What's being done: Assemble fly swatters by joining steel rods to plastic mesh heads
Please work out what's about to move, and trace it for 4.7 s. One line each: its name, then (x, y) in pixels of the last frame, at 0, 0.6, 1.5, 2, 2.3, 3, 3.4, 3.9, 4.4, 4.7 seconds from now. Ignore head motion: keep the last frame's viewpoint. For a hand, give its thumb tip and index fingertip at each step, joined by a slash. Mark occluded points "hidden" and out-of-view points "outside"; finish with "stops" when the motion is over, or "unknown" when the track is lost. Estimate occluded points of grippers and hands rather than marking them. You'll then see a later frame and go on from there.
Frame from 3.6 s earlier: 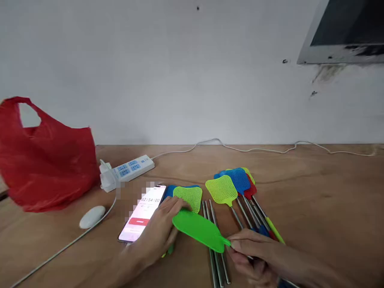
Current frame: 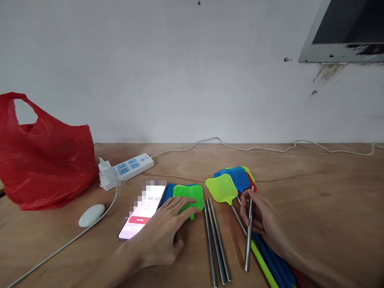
steel rod: (249, 235) (231, 244) (223, 243) stops
yellow-green mesh swatter head: (221, 188) (221, 188) (224, 177) (232, 174) (257, 177) (245, 182) (247, 186) (248, 194) (267, 175) (268, 179)
steel rod: (239, 219) (239, 219) (244, 218) (248, 215) (229, 208) (211, 208) (213, 214) (211, 231) (216, 220) (219, 217)
yellow-green handle grip: (263, 263) (263, 263) (266, 263) (267, 262) (201, 239) (188, 223) (188, 231) (182, 239) (176, 248) (179, 240)
left hand: (172, 240)/(203, 215) (192, 232)/(203, 216) (193, 233)/(202, 223) (194, 231)/(203, 226) (200, 229)/(203, 238) (196, 221)/(193, 233) (200, 226)/(194, 238) (204, 238)/(197, 252) (193, 241)/(183, 257) (187, 241)/(186, 250)
right hand: (244, 189)/(243, 207) (226, 217)/(222, 207) (235, 210)/(245, 218) (240, 195)/(239, 210) (239, 199)/(225, 201) (237, 210)/(228, 211) (234, 211)/(223, 202) (229, 217)/(219, 219) (248, 195)/(241, 196) (249, 200)/(240, 200)

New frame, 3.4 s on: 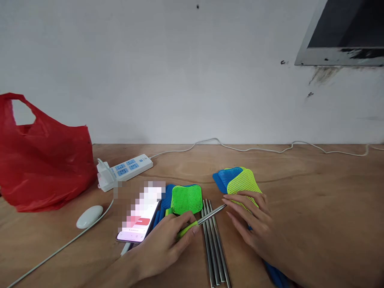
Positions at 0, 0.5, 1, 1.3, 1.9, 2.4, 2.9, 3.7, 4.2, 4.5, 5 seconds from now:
yellow-green mesh swatter head: (244, 186) (245, 194) (263, 176) (264, 179) (254, 193) (258, 198) (278, 170) (218, 178) (214, 180) (203, 214) (198, 219)
steel rod: (211, 214) (209, 228) (214, 219) (216, 217) (216, 224) (214, 231) (231, 203) (257, 239) (262, 234) (270, 251) (252, 240)
yellow-green handle grip: (186, 230) (181, 238) (175, 248) (177, 240) (188, 239) (198, 240) (189, 239) (175, 237) (175, 242) stops
left hand: (199, 226)/(192, 238) (202, 238)/(195, 252) (191, 241)/(182, 257) (185, 241)/(185, 250) (198, 238)/(193, 254) (203, 240)/(199, 259) unknown
right hand: (232, 211)/(222, 202) (227, 217)/(217, 219) (246, 195)/(239, 197) (247, 200)/(238, 200) (235, 215)/(224, 208) (231, 223)/(221, 222) (249, 190)/(239, 189) (240, 207)/(229, 205) (235, 205)/(231, 210) (234, 227)/(239, 248) (225, 234)/(236, 249)

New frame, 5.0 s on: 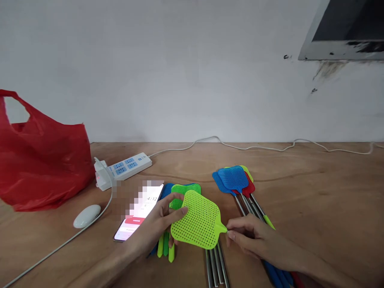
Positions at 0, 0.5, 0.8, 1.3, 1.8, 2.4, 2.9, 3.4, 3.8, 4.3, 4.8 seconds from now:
yellow-green mesh swatter head: (196, 220) (198, 217) (194, 219) (193, 214) (197, 230) (202, 205) (185, 193) (189, 200) (187, 198) stops
steel rod: (252, 242) (264, 251) (264, 256) (234, 235) (265, 244) (263, 242) (265, 236) (273, 238) (267, 233) (250, 235) (222, 238)
left hand: (191, 205)/(190, 205) (182, 211)/(185, 216) (186, 203)/(183, 216) (178, 197)/(178, 208) (191, 207)/(192, 222) (193, 211)/(189, 190) (176, 188)/(172, 176) (180, 202)/(187, 191) (190, 223)/(197, 206) (190, 222)/(195, 209) (192, 232)/(200, 228)
right hand: (224, 235)/(236, 251) (228, 234)/(234, 255) (225, 236)/(230, 255) (225, 239)/(236, 250) (237, 218)/(225, 216) (243, 214)/(228, 203) (238, 197)/(227, 199) (240, 195)/(227, 208) (242, 193)/(232, 198) (233, 213)/(233, 184) (233, 217)/(224, 207)

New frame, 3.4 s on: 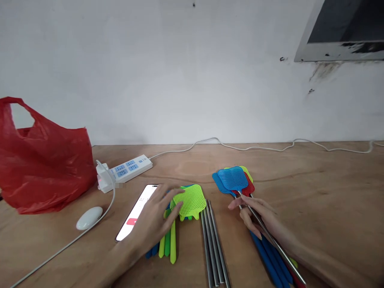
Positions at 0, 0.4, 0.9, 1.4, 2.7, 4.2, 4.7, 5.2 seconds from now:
steel rod: (270, 236) (265, 231) (248, 234) (221, 239) stops
yellow-green mesh swatter head: (247, 173) (247, 173) (247, 173) (247, 173) (247, 173) (237, 174) (246, 162) (209, 175)
steel rod: hidden hidden hidden hidden hidden (249, 209) (263, 193) (244, 206)
yellow-green handle grip: (293, 262) (293, 262) (293, 262) (293, 262) (293, 262) (277, 251) (287, 236) (289, 247)
left hand: (180, 202)/(187, 192) (191, 223)/(198, 206) (190, 222)/(196, 210) (192, 232)/(200, 228) (194, 240)/(201, 241) (193, 238)/(198, 241) (193, 238)/(197, 242) (188, 224)/(195, 227)
right hand: (239, 194)/(227, 208) (241, 193)/(231, 198) (233, 213)/(232, 184) (232, 217)/(224, 207) (246, 203)/(239, 193) (251, 206)/(256, 213) (259, 195)/(266, 194) (238, 198)/(233, 208)

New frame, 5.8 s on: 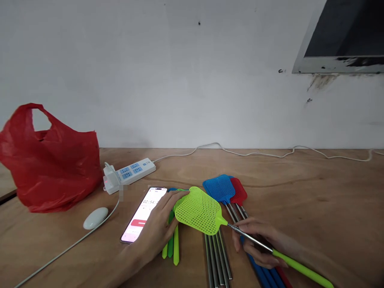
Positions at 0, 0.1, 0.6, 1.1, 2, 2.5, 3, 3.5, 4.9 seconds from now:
yellow-green mesh swatter head: (198, 210) (198, 212) (198, 211) (200, 213) (202, 199) (187, 199) stops
steel rod: (250, 238) (250, 240) (251, 242) (243, 230) (245, 213) (253, 210) (250, 217) (237, 204) (224, 202)
yellow-green handle grip: (303, 270) (303, 272) (302, 272) (294, 271) (279, 267) (271, 262) (257, 262) (208, 215) (191, 212)
left hand: (175, 213)/(189, 195) (174, 213)/(189, 198) (186, 210)/(186, 211) (192, 211)/(187, 188) (190, 196)/(185, 181) (176, 193)/(178, 194) (179, 201)/(180, 199) (185, 213)/(189, 215) (184, 214)/(183, 222)
right hand: (237, 226)/(238, 253) (235, 225)/(236, 256) (228, 227)/(228, 247) (227, 224)/(233, 236) (229, 203)/(217, 203) (240, 188)/(243, 205) (240, 193)/(244, 213) (247, 192)/(240, 200) (244, 200)/(235, 198)

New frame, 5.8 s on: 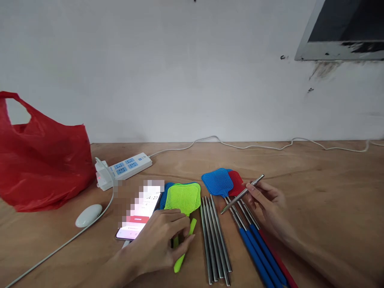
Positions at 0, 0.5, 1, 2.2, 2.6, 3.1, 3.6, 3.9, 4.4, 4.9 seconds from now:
steel rod: (242, 194) (241, 198) (241, 199) (224, 212) (215, 217) (214, 217) (219, 210) (220, 208) (216, 207) (226, 203)
yellow-green handle grip: (185, 245) (193, 252) (186, 245) (181, 252) stops
left hand: (192, 234)/(184, 243) (190, 254)/(200, 253) (198, 282)/(182, 249) (194, 234)/(192, 225) (193, 233)/(185, 243) (193, 230)/(187, 238) (193, 228)/(185, 242) (191, 228)/(184, 241) (190, 227)/(184, 239) (191, 230)/(185, 244)
right hand: (246, 185)/(242, 186) (245, 188)/(240, 188) (247, 188)/(241, 190) (241, 196)/(233, 205) (232, 207)/(230, 209) (231, 210)/(230, 210) (244, 194)/(245, 195) (250, 188)/(251, 187) (246, 187)/(237, 188) (258, 179)/(254, 184)

